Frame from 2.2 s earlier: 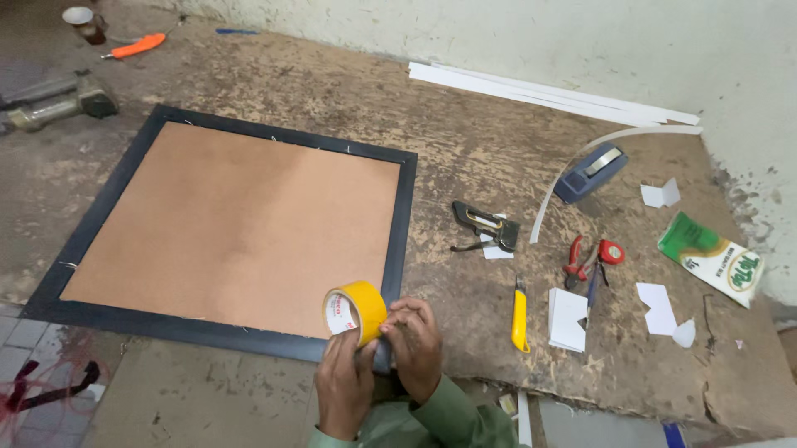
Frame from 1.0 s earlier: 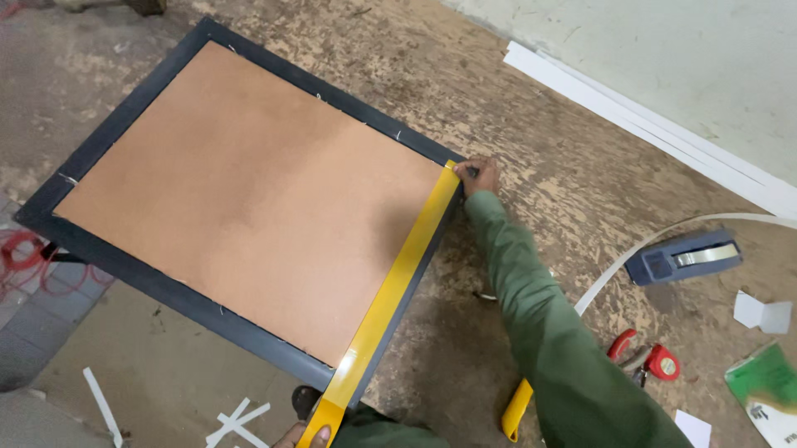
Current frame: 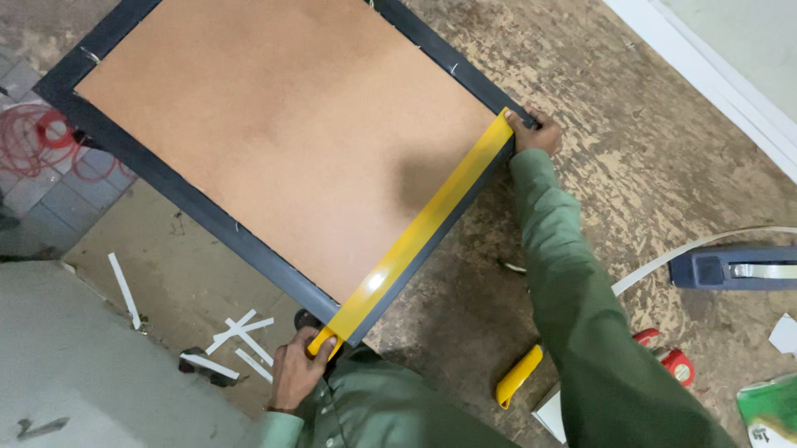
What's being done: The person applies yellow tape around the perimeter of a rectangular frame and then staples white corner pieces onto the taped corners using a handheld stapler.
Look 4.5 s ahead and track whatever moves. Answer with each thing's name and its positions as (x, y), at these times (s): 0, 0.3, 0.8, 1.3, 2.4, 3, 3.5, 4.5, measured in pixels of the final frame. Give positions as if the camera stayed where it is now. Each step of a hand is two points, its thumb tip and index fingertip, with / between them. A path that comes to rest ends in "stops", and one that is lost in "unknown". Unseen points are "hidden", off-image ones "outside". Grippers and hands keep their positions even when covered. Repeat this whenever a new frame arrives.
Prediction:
roll of yellow tape: (324, 345) (326, 342) (330, 344) (334, 338) (342, 349) (311, 360) (266, 371) (184, 307)
left hand: (331, 339)/(319, 338) (332, 334)/(317, 321) (332, 333)/(326, 319) (340, 326)/(335, 307) (347, 321)/(341, 316) (311, 347)/(306, 336) (261, 360)/(254, 351) (171, 289)/(166, 292)
right hand: (508, 109)/(528, 106) (512, 99)/(527, 106) (457, 178)/(482, 122) (348, 370)/(344, 318) (368, 336)/(361, 313) (397, 333)/(385, 321) (363, 321)/(360, 263) (200, 304)/(210, 283)

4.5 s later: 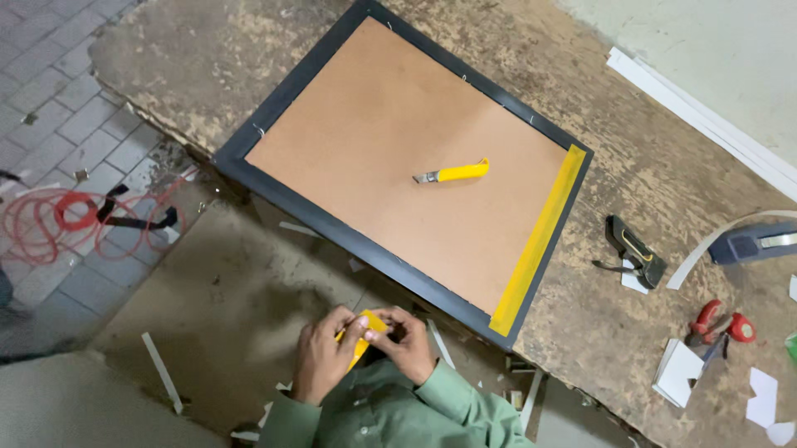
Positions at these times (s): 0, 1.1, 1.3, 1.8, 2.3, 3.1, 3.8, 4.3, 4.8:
roll of yellow tape: (362, 336) (300, 220) (290, 221) (300, 223) (202, 151) (216, 171) (216, 180) stops
left hand: (365, 317)/(353, 323) (308, 231)/(304, 220) (300, 232)/(291, 217) (308, 236)/(307, 220) (202, 168)/(205, 145) (222, 173)/(224, 163) (219, 182)/(216, 177) (232, 171)/(231, 177) (238, 170)/(234, 169)
right hand: (367, 334)/(369, 316) (495, 355)/(500, 367) (489, 342)/(495, 352) (498, 334)/(519, 357) (505, 333)/(524, 351) (508, 323)/(528, 355) (436, 314)/(490, 311) (217, 232)/(272, 197) (193, 244)/(211, 197)

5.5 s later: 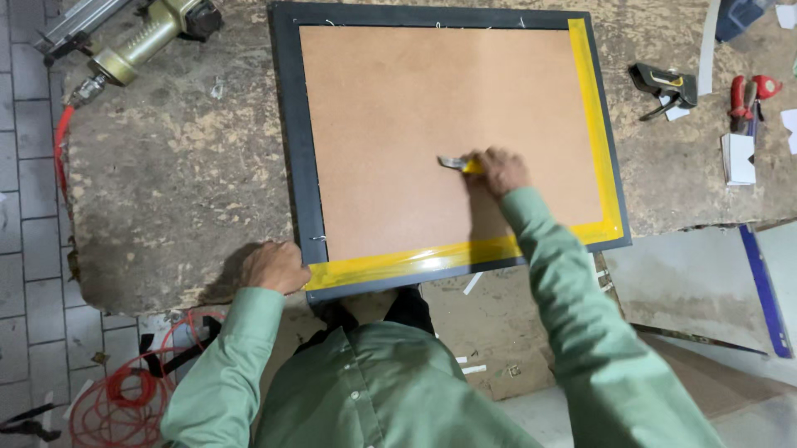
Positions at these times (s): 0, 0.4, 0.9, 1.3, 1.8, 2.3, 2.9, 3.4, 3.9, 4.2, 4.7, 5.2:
roll of yellow tape: (296, 276) (301, 278) (307, 280) (270, 293) (300, 314) (328, 277) (345, 351) (333, 333) (336, 315) (339, 309) (347, 314) (347, 308)
yellow utility knife: (473, 164) (348, 335) (350, 353) (382, 325) (447, 147) stops
left hand: (302, 271)/(291, 264) (302, 268)/(295, 260) (303, 269)/(298, 260) (268, 290)/(260, 281) (301, 312)/(294, 290) (335, 281)/(298, 251) (344, 344)/(319, 344) (337, 330)/(307, 325) (343, 307)/(310, 307) (346, 302)/(325, 304) (331, 302)/(326, 308) (329, 293)/(318, 292)
right hand: (472, 170)/(470, 147) (340, 303)/(336, 265) (336, 318)/(328, 287) (366, 302)/(353, 271) (374, 219)/(371, 191) (324, 243)/(329, 238) (277, 5)/outside (276, 7)/outside (282, 10)/outside (278, 5)/outside (289, 61)/(268, 5) (371, 287)/(312, 249)

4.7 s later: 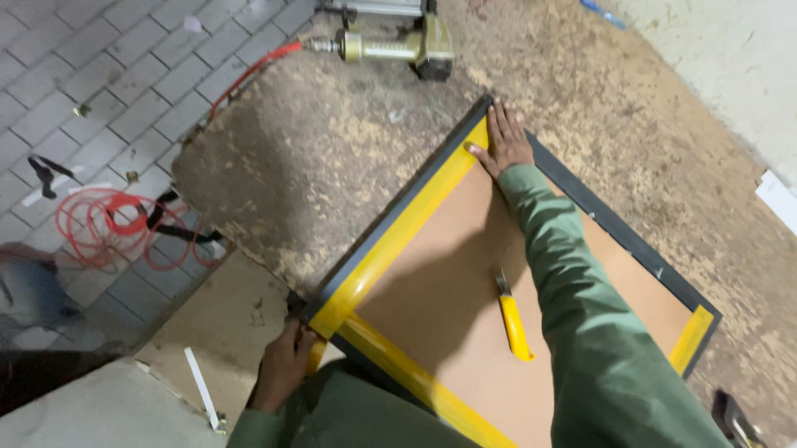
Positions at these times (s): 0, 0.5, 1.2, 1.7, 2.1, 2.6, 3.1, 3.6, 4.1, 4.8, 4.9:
roll of yellow tape: (313, 352) (318, 348) (317, 348) (317, 350) (321, 350) (324, 349) (323, 345) (282, 344) (368, 333) (405, 300) (375, 219)
yellow utility knife: (512, 319) (512, 319) (512, 319) (512, 319) (507, 291) (366, 333) (367, 335) (451, 321) (452, 348) stops
left hand: (312, 331)/(304, 329) (318, 324)/(312, 313) (319, 329)/(313, 314) (319, 330)/(310, 316) (322, 325)/(317, 320) (323, 319)/(321, 315) (325, 320)/(322, 317) (286, 336)/(280, 326) (380, 327)/(374, 316) (412, 312)/(404, 297) (383, 234)/(376, 225)
right hand: (462, 146)/(486, 102) (351, 358)/(341, 285) (442, 219)/(447, 167) (461, 120)/(490, 88) (480, 295)/(519, 259) (372, 335)/(358, 310) (365, 345)/(344, 317) (434, 329)/(430, 299) (369, 360)/(399, 315) (589, 366)/(582, 368) (662, 373)/(657, 374)

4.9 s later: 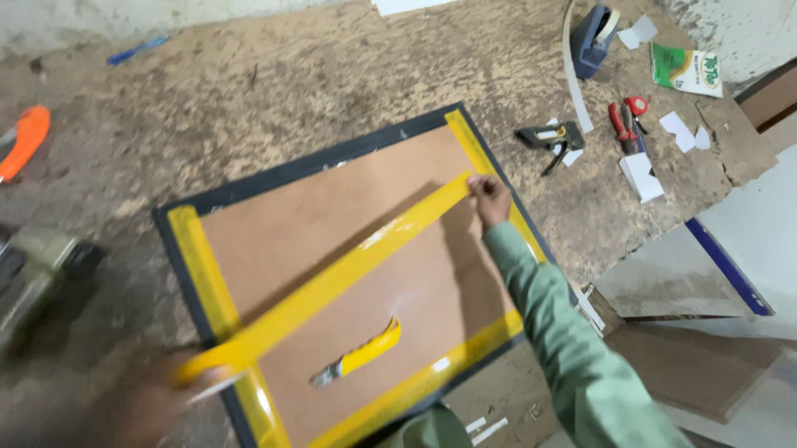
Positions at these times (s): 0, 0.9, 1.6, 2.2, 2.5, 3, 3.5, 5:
roll of yellow tape: (207, 375) (122, 259) (147, 253) (138, 268) (146, 256) (153, 250) (141, 263) (158, 240)
yellow utility knife: (361, 355) (361, 355) (361, 355) (361, 355) (361, 355) (361, 355) (361, 355) (184, 244)
left hand: (225, 374)/(218, 371) (142, 241)/(104, 235) (161, 238)/(136, 229) (161, 235)/(146, 238) (167, 228)/(162, 227) (155, 205)/(148, 212) (160, 229)/(149, 238) (159, 212)/(149, 211)
right hand: (468, 171)/(467, 175) (455, 116)/(472, 117) (455, 112)/(475, 115) (396, 164)/(424, 119) (257, 251)/(267, 183) (186, 303)/(165, 231) (394, 167)/(419, 125) (168, 244)/(161, 204)

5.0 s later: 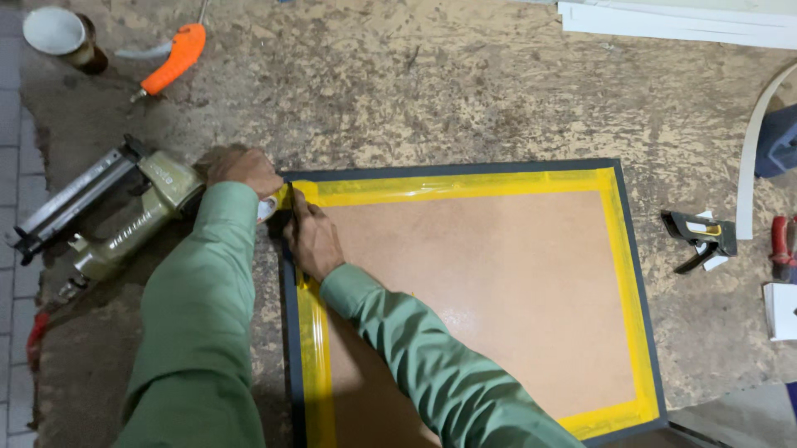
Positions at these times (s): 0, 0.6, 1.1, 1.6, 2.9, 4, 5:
roll of yellow tape: (269, 203) (267, 195) (347, 428) (549, 370) (682, 325) stops
yellow utility knife: (300, 224) (319, 298) (555, 431) (654, 405) (732, 326) stops
white notched corner piece: hidden hidden hidden hidden outside (669, 380) (614, 403)
white notched corner piece: hidden hidden hidden hidden outside (714, 330) (714, 330)
left hand: (284, 179)/(271, 171) (268, 180)/(267, 171) (361, 419)/(356, 402) (547, 406)/(566, 391) (585, 366)/(595, 337) (661, 388)/(662, 358) (638, 387)/(648, 390)
right hand: (284, 217)/(290, 172) (311, 283)/(310, 247) (565, 431)/(556, 402) (652, 418)/(672, 407) outside (673, 391)/(679, 383) (589, 412)/(598, 393)

